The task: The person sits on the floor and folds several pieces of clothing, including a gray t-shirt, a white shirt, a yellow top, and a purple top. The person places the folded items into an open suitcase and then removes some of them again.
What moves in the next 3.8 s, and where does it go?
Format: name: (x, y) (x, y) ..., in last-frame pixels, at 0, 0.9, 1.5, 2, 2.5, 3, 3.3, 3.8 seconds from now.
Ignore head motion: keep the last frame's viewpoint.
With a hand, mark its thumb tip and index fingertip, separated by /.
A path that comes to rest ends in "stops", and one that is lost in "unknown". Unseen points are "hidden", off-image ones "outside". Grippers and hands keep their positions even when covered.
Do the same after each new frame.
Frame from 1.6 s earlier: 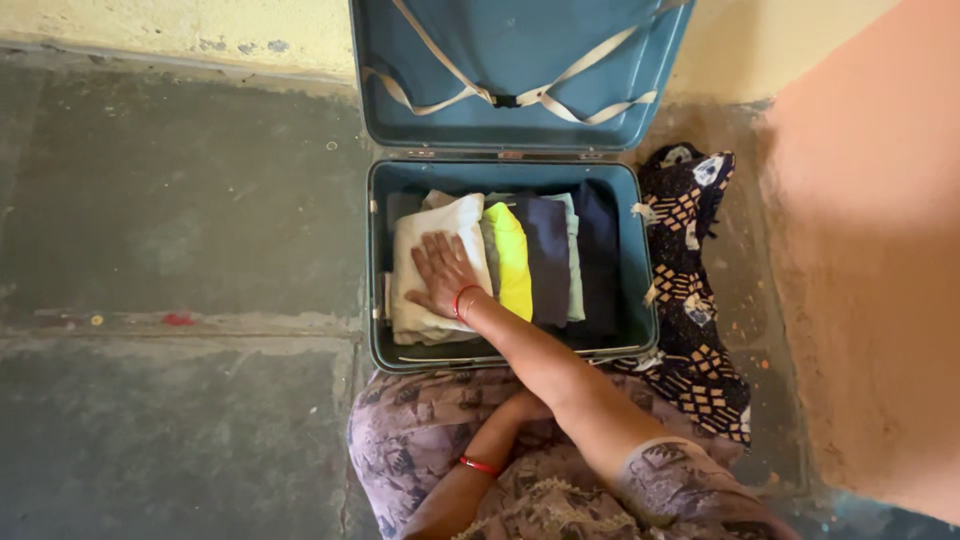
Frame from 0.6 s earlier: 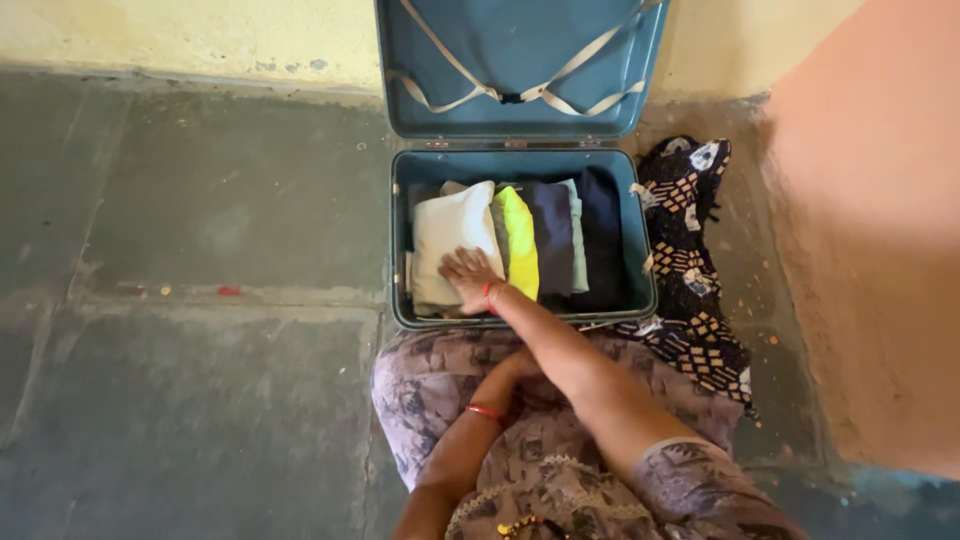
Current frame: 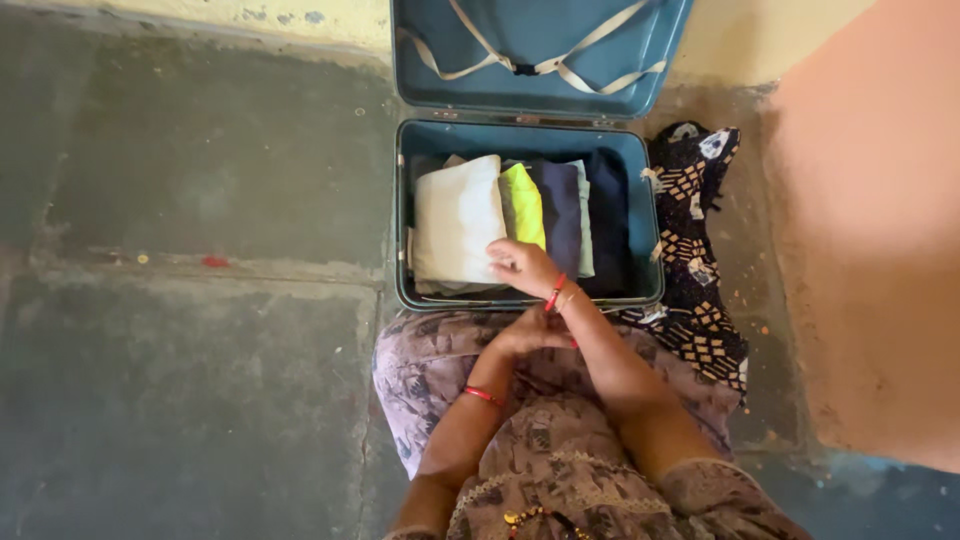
left hand: (573, 344)/(577, 312) (587, 324)/(574, 312) (584, 326)/(590, 310) (561, 291)/(554, 279) (536, 261)/(494, 239) (567, 302)/(576, 294) (569, 307)/(581, 305) (568, 307)/(576, 308)
right hand: (490, 268)/(490, 250) (562, 226)/(559, 225) (533, 273)/(531, 258) (577, 296)/(578, 275) (575, 289)/(569, 281) (562, 281)/(557, 268) (554, 295)/(549, 284) (551, 293)/(543, 282)

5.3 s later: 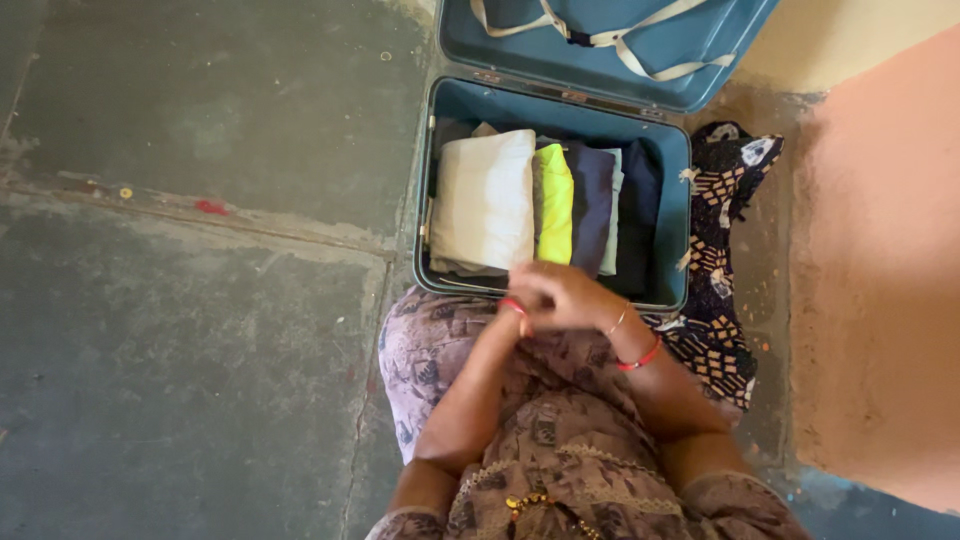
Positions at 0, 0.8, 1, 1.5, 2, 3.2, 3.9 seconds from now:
white shirt: (483, 202) (478, 188) (480, 193) (591, 222) (625, 260) (553, 279) (620, 293)
left hand: (557, 280)/(557, 270) (486, 222)/(478, 217) (488, 222)/(480, 216) (475, 219)/(478, 216) (505, 247)/(529, 255) (508, 280)/(511, 252) (521, 299)/(515, 274)
right hand: (524, 322)/(517, 280) (504, 232)/(523, 234) (496, 238)/(518, 243) (643, 239)/(624, 232) (693, 286)/(682, 261) (607, 304)/(599, 293) (671, 331)/(699, 312)

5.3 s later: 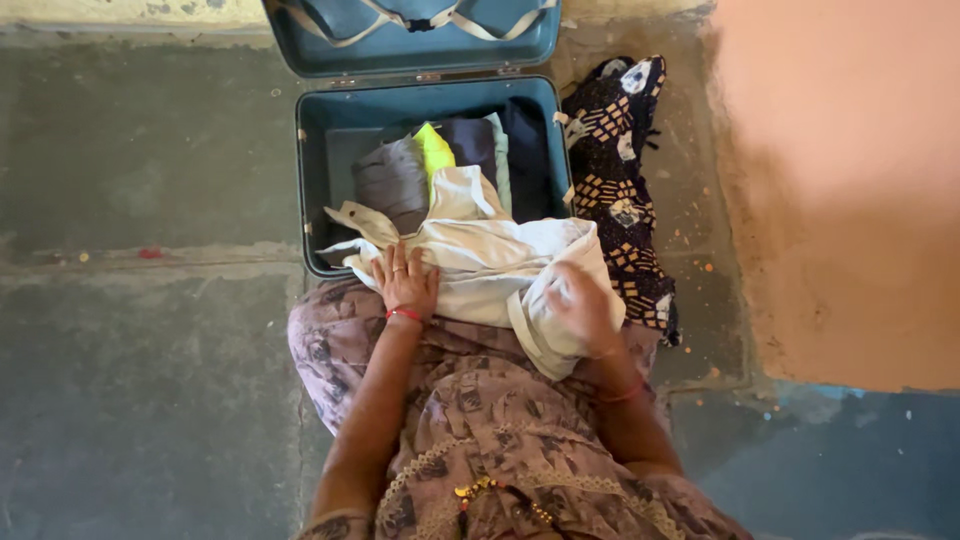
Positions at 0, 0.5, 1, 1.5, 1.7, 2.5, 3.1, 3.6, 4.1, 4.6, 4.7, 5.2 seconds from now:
white shirt: (487, 270) (502, 270) (512, 270) (504, 269) (504, 280) (467, 302) (434, 294) (103, 297) (178, 304) stops
gray t-shirt: (391, 180) (391, 180) (391, 180) (391, 180) (391, 180) (391, 180) (391, 180) (391, 180) (391, 180) (391, 180) (396, 208) (432, 294)
left hand: (437, 273)/(418, 249) (438, 275)/(420, 250) (470, 294)/(474, 280) (454, 318)/(461, 313) (421, 340)/(429, 338) (374, 359)/(368, 335) (413, 356)/(402, 328) outside (299, 284)/(297, 278) (487, 314)/(484, 306) (487, 311)/(484, 303) (459, 293)/(470, 285)
right hand: (547, 295)/(553, 269) (657, 279)/(661, 264) (671, 286)/(687, 266) (581, 292)/(590, 259) (601, 282)/(602, 266) (569, 272)/(559, 265) (496, 349)/(486, 343) (502, 338)/(497, 324) (489, 339)/(487, 322) (437, 253)/(431, 235) (430, 241)/(426, 233) (547, 238)/(541, 226)

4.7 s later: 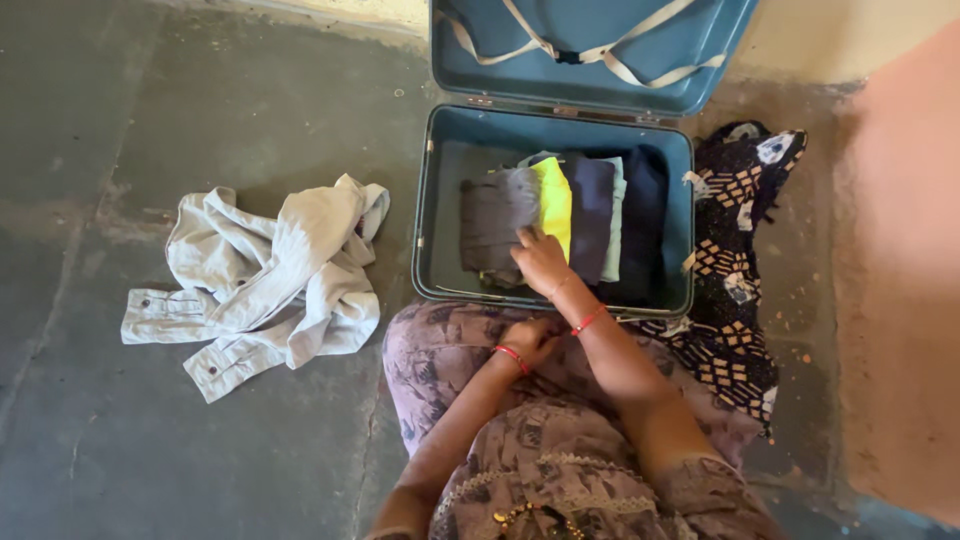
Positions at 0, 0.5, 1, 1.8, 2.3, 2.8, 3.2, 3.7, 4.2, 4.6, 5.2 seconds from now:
gray t-shirt: (498, 224) (538, 326) (593, 354) (605, 304) (578, 324) (564, 327) (567, 318) (591, 320) (587, 343) (619, 355) (694, 337)
left hand: (559, 340)/(556, 331) (538, 318)/(548, 311) (522, 326)/(531, 332) (535, 329)/(538, 328) (515, 306)/(540, 310) (521, 307)/(529, 298) (537, 325)/(530, 317) (398, 297)/(424, 283) (534, 342)/(540, 344) (589, 402)/(589, 382) (479, 299)/(493, 270)
right hand: (519, 260)/(518, 252) (662, 288)/(656, 273) (720, 319)/(727, 315) (641, 304)/(661, 306) (555, 427)/(548, 417) (601, 336)/(614, 333) (582, 343)/(591, 344) (765, 326)/(762, 329) (655, 362)/(657, 341) (651, 402)/(648, 389) (920, 326)/(914, 323)

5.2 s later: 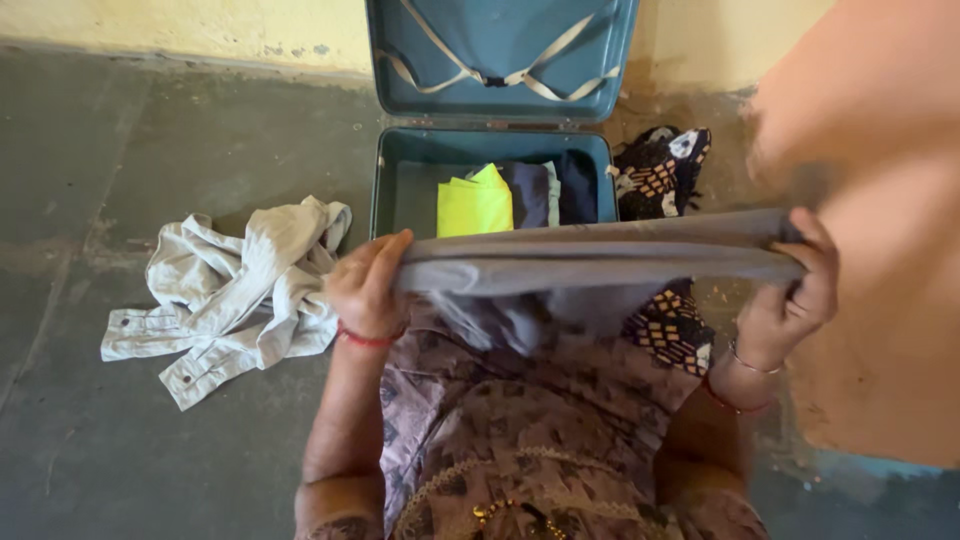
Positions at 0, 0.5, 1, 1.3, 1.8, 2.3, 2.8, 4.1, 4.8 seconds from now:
gray t-shirt: (578, 278) (507, 295) (511, 298) (511, 295) (464, 327) (221, 213) (270, 233) stops
neon yellow top: (474, 204) (474, 204) (474, 204) (474, 204) (474, 204) (474, 204) (474, 204) (474, 204) (538, 324)
left hand: (400, 272)/(407, 243) (469, 408)/(485, 387) (489, 414)/(506, 395) (489, 405)/(501, 375) (488, 377)/(485, 353) (271, 252)/(232, 234) (302, 352)/(230, 349) (506, 314)/(501, 310) (497, 306)/(492, 293)
right hand: (777, 252)/(773, 250) (596, 351)/(597, 340) (593, 352)/(589, 319) (588, 331)/(574, 308) (520, 369)/(508, 348) (521, 377)/(518, 356) (518, 375)/(513, 355) (499, 260)/(502, 260) (640, 305)/(625, 289)

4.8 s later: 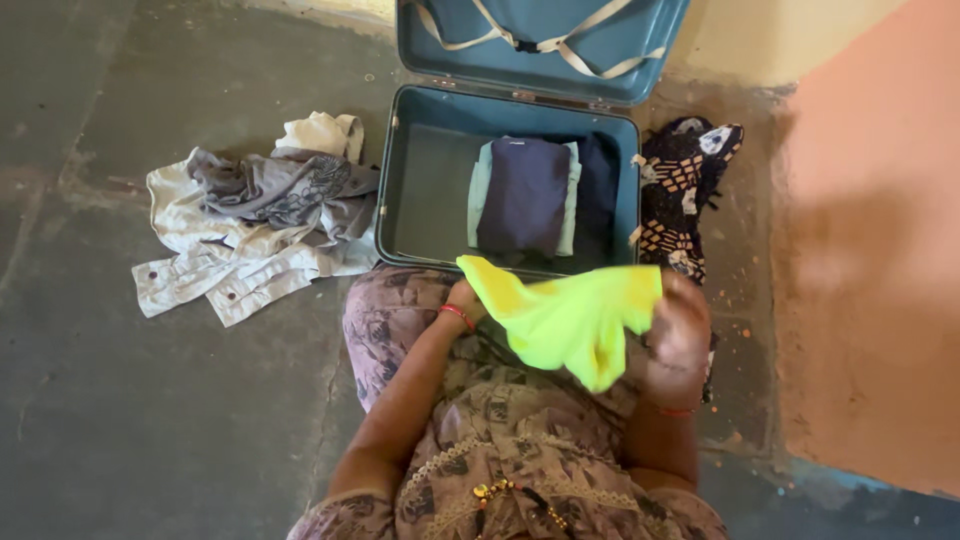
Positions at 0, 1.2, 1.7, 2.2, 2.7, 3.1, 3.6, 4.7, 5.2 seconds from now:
neon yellow top: (570, 318) (557, 284) (546, 282) (552, 284) (565, 333) (586, 332) (516, 277) (500, 310) (197, 100)
left hand: (505, 291)/(501, 277) (483, 277)/(491, 267) (488, 280)/(493, 268) (512, 322)/(507, 286) (540, 401)/(534, 379) (437, 284)/(443, 273) (368, 336)/(381, 318) (471, 343)/(480, 311) (268, 183)/(240, 156)
right hand: (665, 308)/(651, 291) (626, 276)/(636, 267) (564, 260)/(571, 249) (528, 351)/(524, 339) (623, 391)/(619, 386) (747, 318)/(747, 313) (597, 335)/(598, 328) (527, 353)/(523, 332) (521, 353)/(519, 334)

